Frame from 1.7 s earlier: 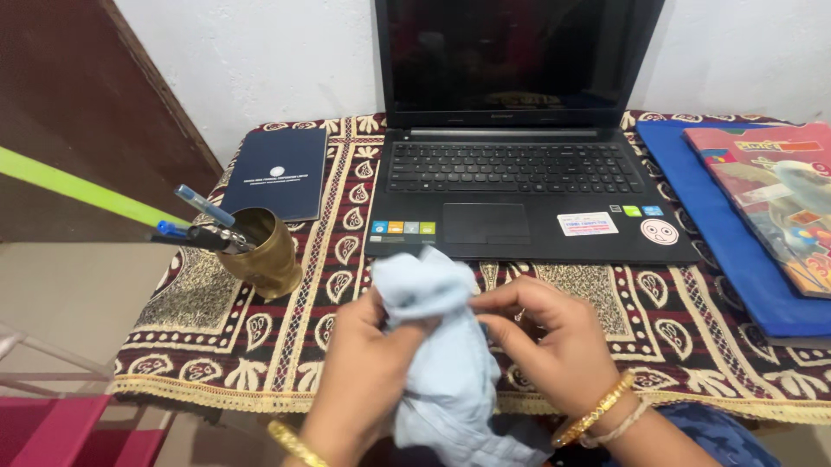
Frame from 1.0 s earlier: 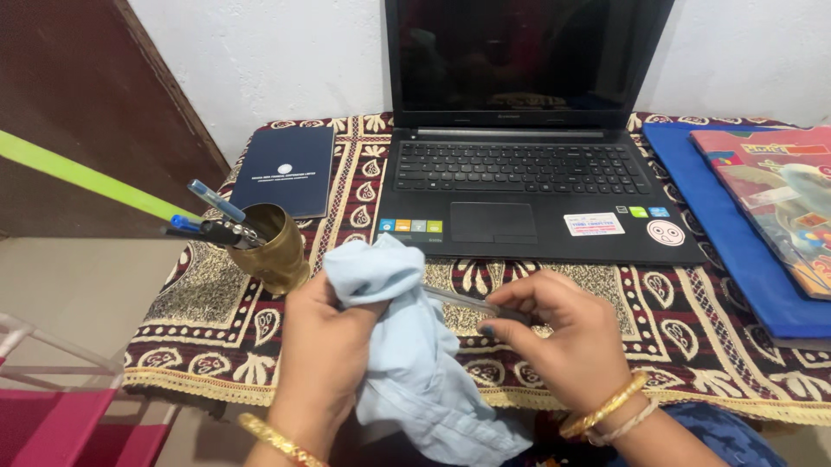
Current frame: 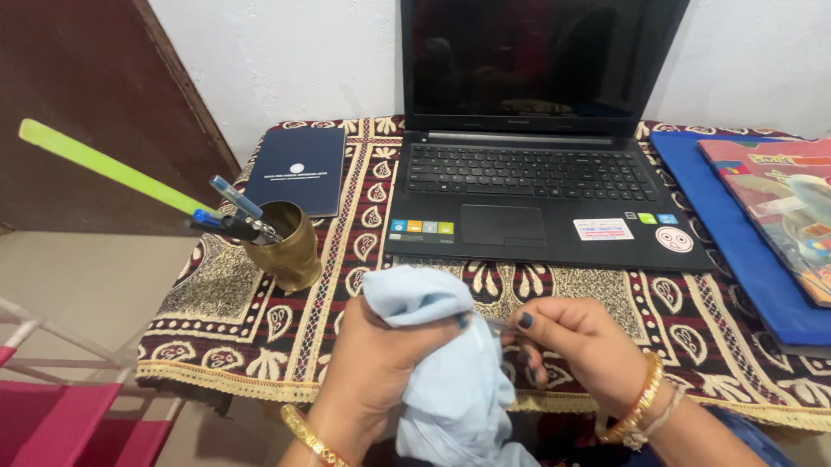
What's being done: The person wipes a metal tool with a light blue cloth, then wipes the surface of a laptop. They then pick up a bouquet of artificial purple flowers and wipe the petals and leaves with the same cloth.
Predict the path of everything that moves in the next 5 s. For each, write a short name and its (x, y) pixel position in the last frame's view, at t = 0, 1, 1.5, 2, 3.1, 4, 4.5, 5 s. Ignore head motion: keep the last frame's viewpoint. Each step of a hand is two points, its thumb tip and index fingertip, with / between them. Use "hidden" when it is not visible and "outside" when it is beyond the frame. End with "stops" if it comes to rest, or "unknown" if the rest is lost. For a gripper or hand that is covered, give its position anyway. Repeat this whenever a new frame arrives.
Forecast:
light blue cloth: (448, 363) (419, 357) (458, 365) (470, 374) (423, 314) stops
slim grey pen: (493, 324) hidden hidden (429, 268) (520, 286) hidden hidden hidden
brass cup with pens and green ruler: (284, 246) (284, 246) (284, 246) (284, 246) (284, 246) (284, 246) (284, 246) (251, 241)
left hand: (456, 327)/(450, 294) (395, 270)/(403, 267) (441, 295)/(449, 286) (458, 302)/(465, 299) (484, 314)/(478, 281) (230, 144)/(226, 131) (277, 274)/(244, 259) (298, 240)/(186, 215)
right hand: (522, 320)/(505, 337) (496, 331)/(475, 329) (503, 330)/(477, 328) (494, 346)/(476, 337) (537, 287)/(523, 265) (503, 305)/(507, 253) (500, 308)/(503, 256) (469, 344)/(461, 320)

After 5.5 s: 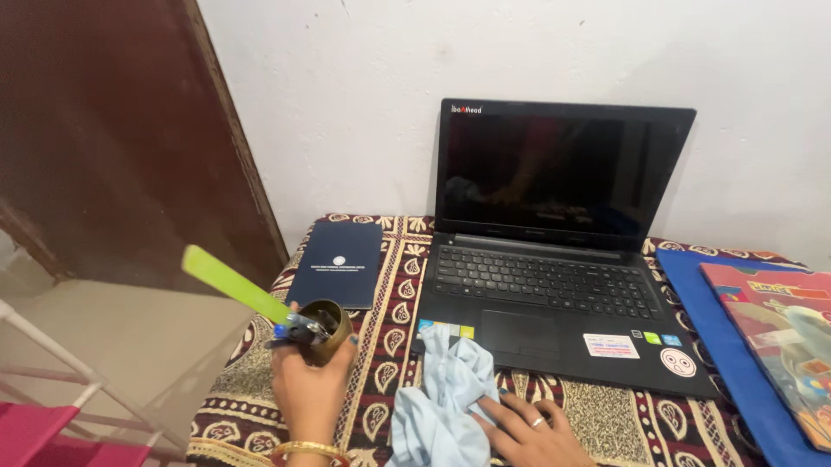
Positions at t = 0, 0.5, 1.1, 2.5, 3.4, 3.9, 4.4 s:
light blue cloth: (444, 402) (444, 402) (444, 402) (444, 402) (444, 402) (444, 402) (500, 406)
brass cup with pens and green ruler: (323, 333) (405, 224) (409, 237) stops
navy blue notebook: (338, 265) (338, 265) (338, 265) (360, 242) outside outside outside
left hand: (354, 342)/(294, 305) (422, 228)/(387, 204) (386, 274)/(360, 229) (326, 292)/(334, 282) (795, 444)/(794, 430) (578, 414)/(562, 345) (461, 372)/(469, 339)
right hand: (495, 452)/(484, 416) (495, 447)/(482, 424) (491, 446)/(479, 426) (609, 447)/(591, 394) outside outside (726, 413)/(730, 346)

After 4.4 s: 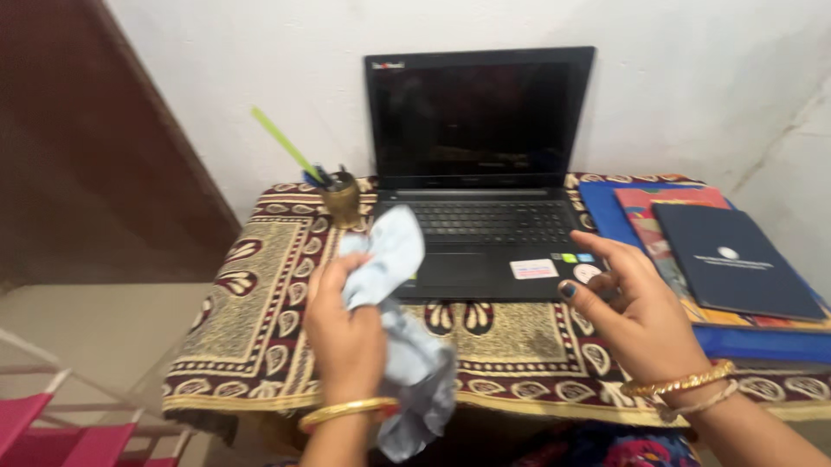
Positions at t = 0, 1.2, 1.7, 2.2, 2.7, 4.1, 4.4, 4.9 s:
light blue cloth: (396, 318) (354, 364) stops
left hand: (359, 295)/(364, 267) outside outside outside outside outside outside outside
right hand: (572, 293)/(579, 240) outside outside outside outside (199, 387)/(153, 417) (193, 388)/(150, 421) (194, 396)/(153, 432)

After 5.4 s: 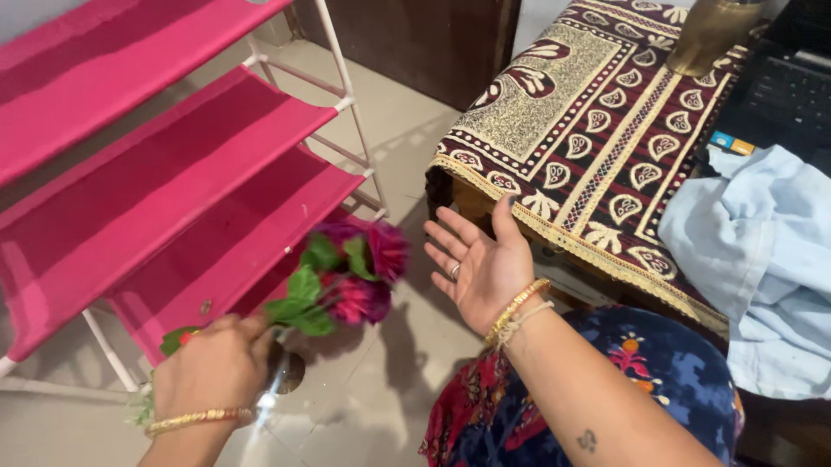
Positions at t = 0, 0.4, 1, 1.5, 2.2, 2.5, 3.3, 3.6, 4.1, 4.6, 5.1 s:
purple artificial flower bouquet: (344, 275) (402, 303) (353, 305) (420, 279) (415, 308) (385, 250) (224, 222) (296, 230) (403, 258) (385, 229) (380, 178)
left hand: (264, 336)/(261, 337) (286, 330)/(286, 331) (273, 342)/(274, 340) (282, 337)/(286, 333) (288, 351)/(282, 338) (297, 352)/(298, 360) (283, 353)/(285, 341) (283, 342)/(287, 321) (332, 339)/(319, 322) (335, 363)/(327, 329) (343, 329)/(352, 312)
right hand: (506, 195)/(436, 209) (500, 197)/(428, 211) (508, 203)/(437, 215) (507, 203)/(437, 218) (518, 209)/(445, 222) (514, 210)/(441, 228) (488, 210)/(447, 216) (505, 206)/(448, 222) (495, 200)/(433, 223) (454, 231)/(437, 214) (449, 243)/(430, 242)

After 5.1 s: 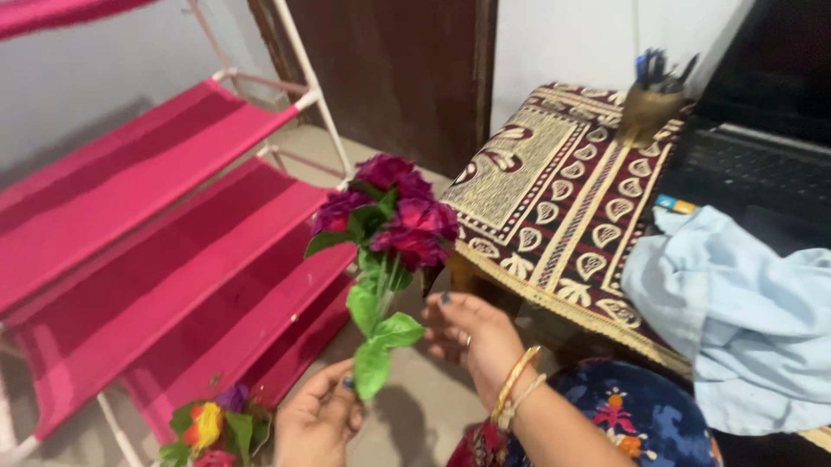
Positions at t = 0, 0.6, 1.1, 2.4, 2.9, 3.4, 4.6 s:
purple artificial flower bouquet: (383, 240) (814, 102) outside outside outside outside outside
left hand: (352, 383)/(360, 366) (721, 310)/(727, 298) (818, 366)/(826, 360) (753, 371)/(759, 362) (753, 385)/(754, 373) (719, 375)/(720, 363) (735, 375)/(744, 363)
right hand: (447, 299)/(430, 298) (792, 344)/(779, 284) outside outside outside outside outside

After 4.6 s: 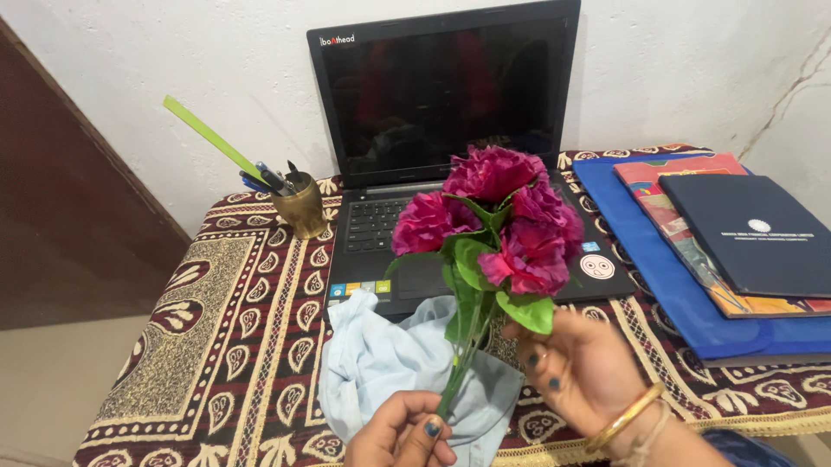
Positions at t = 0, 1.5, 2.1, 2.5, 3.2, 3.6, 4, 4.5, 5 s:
purple artificial flower bouquet: (491, 240) (484, 273) (423, 254) (419, 330) (418, 334) (469, 283) (500, 206) (464, 227) (452, 233)
left hand: (434, 421)/(440, 400) (445, 396)/(415, 362) (407, 325)/(366, 273) (407, 354)/(397, 336) (413, 363)/(404, 342) (280, 344)/(267, 306) (483, 406)/(472, 352) (459, 394)/(443, 355) (466, 357)/(459, 344)
right hand: (544, 311)/(517, 306) (516, 341)/(509, 310) (510, 310)/(501, 277) (482, 342)/(461, 322) (482, 343)/(472, 328) (533, 292)/(528, 270) (526, 256)/(521, 234) (491, 323)/(469, 295) (499, 333)/(473, 305)

